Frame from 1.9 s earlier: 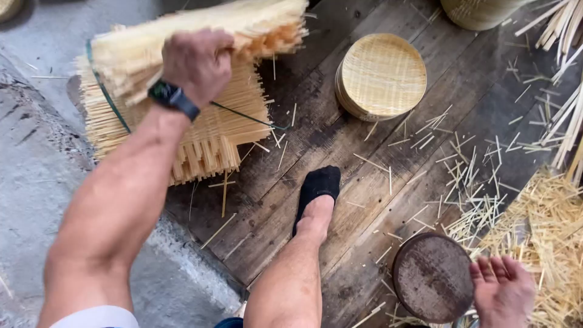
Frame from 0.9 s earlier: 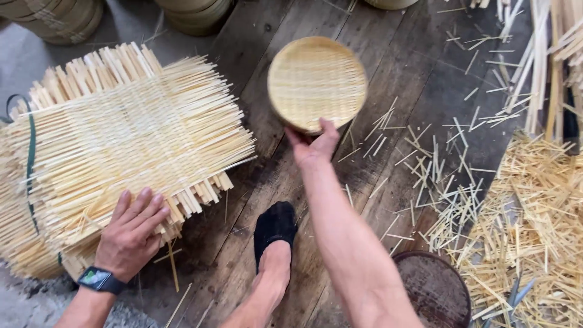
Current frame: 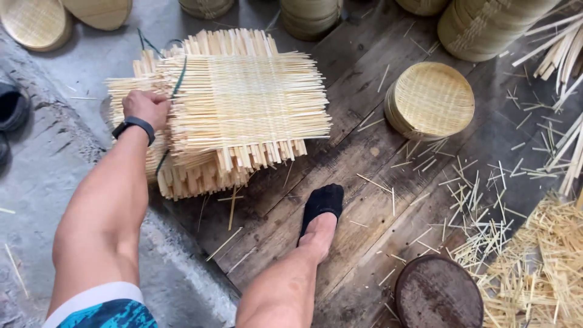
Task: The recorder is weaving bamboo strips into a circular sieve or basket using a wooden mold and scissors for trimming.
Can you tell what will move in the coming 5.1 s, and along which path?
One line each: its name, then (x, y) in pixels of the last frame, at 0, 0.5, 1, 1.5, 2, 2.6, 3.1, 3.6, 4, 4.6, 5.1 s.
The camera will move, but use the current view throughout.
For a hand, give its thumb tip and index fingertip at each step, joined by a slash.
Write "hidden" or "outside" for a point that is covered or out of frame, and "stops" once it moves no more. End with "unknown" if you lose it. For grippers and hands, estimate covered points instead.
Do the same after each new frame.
round dark wooden mold: (439, 294) (460, 326) (454, 304) (446, 305) (435, 296) (422, 292) (422, 292) hidden hidden hidden hidden
woven bamboo mat: hidden hidden hidden (255, 112) (253, 103) (247, 107) (379, 67) (411, 287) (408, 290) stops
left hand: (169, 103)/(161, 98) (176, 126)/(177, 116) (223, 149)/(229, 142) (290, 159)/(309, 153) (293, 118)/(296, 121) (284, 154)/(293, 149) (377, 83)/(369, 82) outside (376, 277)/(378, 250) (373, 274)/(371, 248) (374, 276)/(371, 246)

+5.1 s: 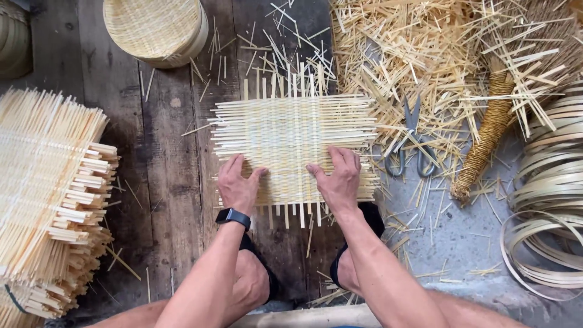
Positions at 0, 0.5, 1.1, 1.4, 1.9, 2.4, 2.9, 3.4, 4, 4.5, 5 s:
woven bamboo mat: (293, 149) (287, 144) (282, 138) (283, 138) (289, 148) stops
thin bamboo hoop: hidden (575, 242) (564, 234) (559, 231) (517, 185) (341, 224) (295, 184) (278, 155) stops
left hand: (264, 170)/(240, 154) (269, 168)/(250, 157) (289, 197)/(294, 160) (292, 198)/(295, 158) (323, 139)/(347, 135) (245, 147)/(253, 173) (232, 138)/(240, 158) (242, 154)/(238, 145) (244, 151)/(239, 149) (249, 152)/(245, 151) (250, 151)/(243, 147)
right hand: (309, 168)/(331, 146) (310, 161)/(329, 141) (488, 159)/(496, 155) (563, 244)/(570, 235) (497, 143)/(479, 142) (430, 118)/(402, 140) (385, 109)/(372, 135) (325, 141)/(329, 133) (326, 135)/(331, 130) (329, 139)/(333, 135) (330, 140)/(334, 134)

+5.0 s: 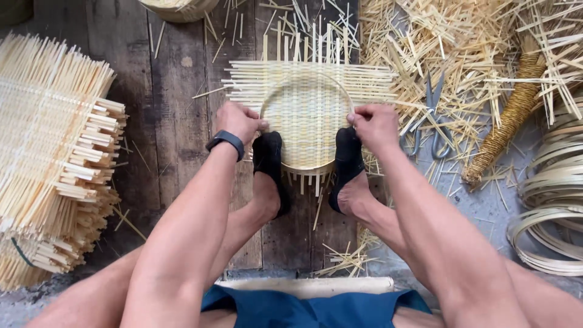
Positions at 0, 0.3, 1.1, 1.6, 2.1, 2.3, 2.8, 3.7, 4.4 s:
round dark wooden mold: hidden hidden hidden (318, 97) (300, 126) (315, 118) (321, 123) (316, 130) (319, 133)
woven bamboo mat: (307, 117) (320, 99) (312, 132) (320, 101) (304, 123) (322, 114) (327, 123) (320, 133) (323, 135)
thin bamboo hoop: (306, 122) (317, 111) (310, 136) (305, 132) (300, 127) (315, 118) (321, 123) (316, 130) (319, 133)
large metal scissors: (431, 116) (431, 116) (431, 116) (431, 116) (412, 118) (407, 131) (429, 170) (369, 143) (375, 122)
left hand: (265, 120)/(257, 115) (317, 68)/(317, 57) (313, 80)/(308, 89) (304, 136)/(316, 120) (317, 146)/(300, 101) (326, 133)/(321, 91) (333, 142)/(335, 101) (329, 152)/(316, 105) (324, 158)/(328, 112)
right hand: (350, 118)/(354, 111) (283, 159)/(290, 119) (336, 82)/(328, 87) (450, 161)/(448, 162) (383, 147)/(406, 139) (387, 156)/(401, 150) (392, 191)/(401, 194) (356, 164)/(376, 155) (375, 136)/(386, 130)

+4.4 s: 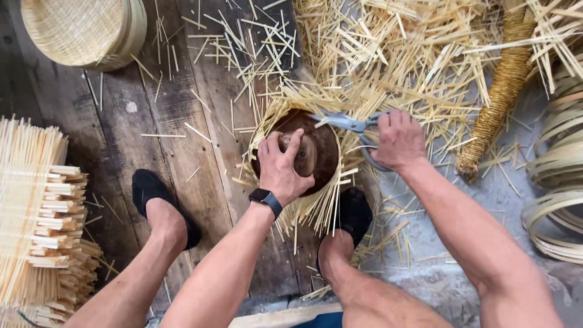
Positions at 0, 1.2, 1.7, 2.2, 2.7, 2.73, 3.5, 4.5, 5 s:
round dark wooden mold: (297, 153) (285, 161) (290, 161) (289, 160) (285, 158) (285, 157) (291, 163) stops
woven bamboo mat: (297, 159) (283, 166) (286, 164) (284, 162) (281, 158) (281, 158) (286, 162) stops
thin bamboo hoop: (297, 153) (285, 161) (290, 161) (289, 160) (285, 158) (285, 157) (291, 163) stops
large metal scissors: (360, 128) (364, 136) (355, 136) (343, 129) (355, 133) (356, 134) (339, 135) (351, 133) (349, 129)
left hand: (309, 177)/(302, 130) (311, 168)/(268, 135) (313, 176)/(282, 136) (307, 181)/(293, 134) (305, 177)/(286, 131) (306, 177)/(285, 131) (310, 185)/(296, 137) (299, 193)/(299, 147) (310, 186)/(288, 139)
right hand: (371, 135)/(383, 126) (375, 150)/(393, 134) (373, 140)/(381, 136) (357, 137)/(372, 123) (357, 146)/(367, 130) (357, 148)/(369, 129) (356, 141)/(374, 129) (368, 135)/(378, 128) (358, 139)/(375, 123)

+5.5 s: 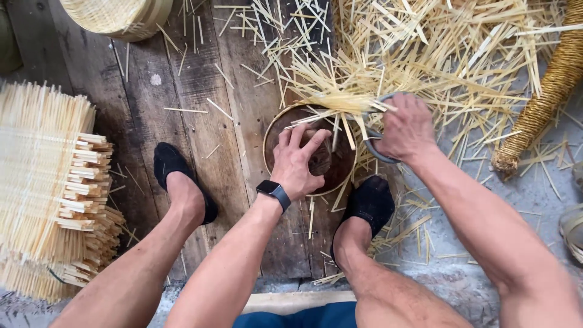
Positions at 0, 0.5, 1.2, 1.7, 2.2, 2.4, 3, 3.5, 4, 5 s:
round dark wooden mold: (311, 149) (309, 150) (305, 157) (311, 160) (315, 166) (312, 169) (311, 161) (307, 146) (301, 153) (391, 145)
woven bamboo mat: (311, 148) hidden hidden hidden hidden hidden hidden hidden (278, 122) (259, 105)
thin bamboo hoop: (311, 149) (309, 150) (305, 157) (311, 160) (314, 166) (312, 169) (311, 162) (306, 148) (293, 151) (259, 105)
large metal scissors: (369, 118) (366, 116) (367, 116) (444, 75) (431, 74) stops
left hand: (318, 175)/(324, 129) (321, 175)/(320, 129) (310, 186)/(327, 149) (305, 130)/(289, 112) (317, 119)/(308, 119) (305, 121)/(299, 122) (269, 154)/(268, 153) (290, 180)/(287, 170) (259, 144)/(269, 132) (270, 160)/(276, 140)
right hand: (382, 134)/(399, 117) (387, 125)/(393, 102) (383, 125)/(400, 108) (423, 114)/(460, 96) (348, 153)/(355, 155) (348, 158)/(355, 158) (356, 158)/(356, 158) (341, 169)/(340, 168) (300, 173)/(327, 130) (424, 149)/(421, 122)

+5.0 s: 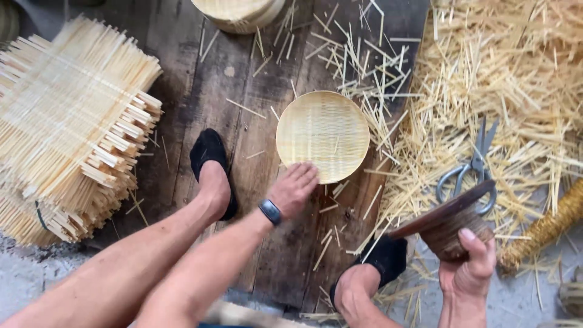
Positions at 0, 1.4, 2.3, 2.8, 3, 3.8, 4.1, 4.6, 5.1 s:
round dark wooden mold: (448, 221) (448, 226) (338, 178) (338, 178) (338, 178) hidden hidden hidden hidden
woven bamboo mat: (322, 137) outside outside outside outside outside outside hidden hidden
thin bamboo hoop: (322, 137) outside outside outside outside outside outside hidden hidden
woven bamboo mat: (68, 108) (68, 108) (52, 122) (18, 20) (26, 79) (355, 180) (362, 187) (379, 180) (377, 175)
left hand: (302, 187)/(316, 171) (228, 27)/(237, 16) (130, 131)/(149, 118) (12, 41)/(10, 60) (141, 72)/(146, 79) (309, 191)/(299, 163) (315, 193)/(306, 166) (332, 225)/(357, 187) (332, 225)/(355, 184)
right hand: (466, 233)/(466, 209) (464, 245)/(464, 217) (408, 219)/(400, 215) (409, 214)/(400, 210) (424, 201)/(405, 194) (389, 207)/(420, 193) (372, 211)/(395, 193) (567, 258)/outside outside

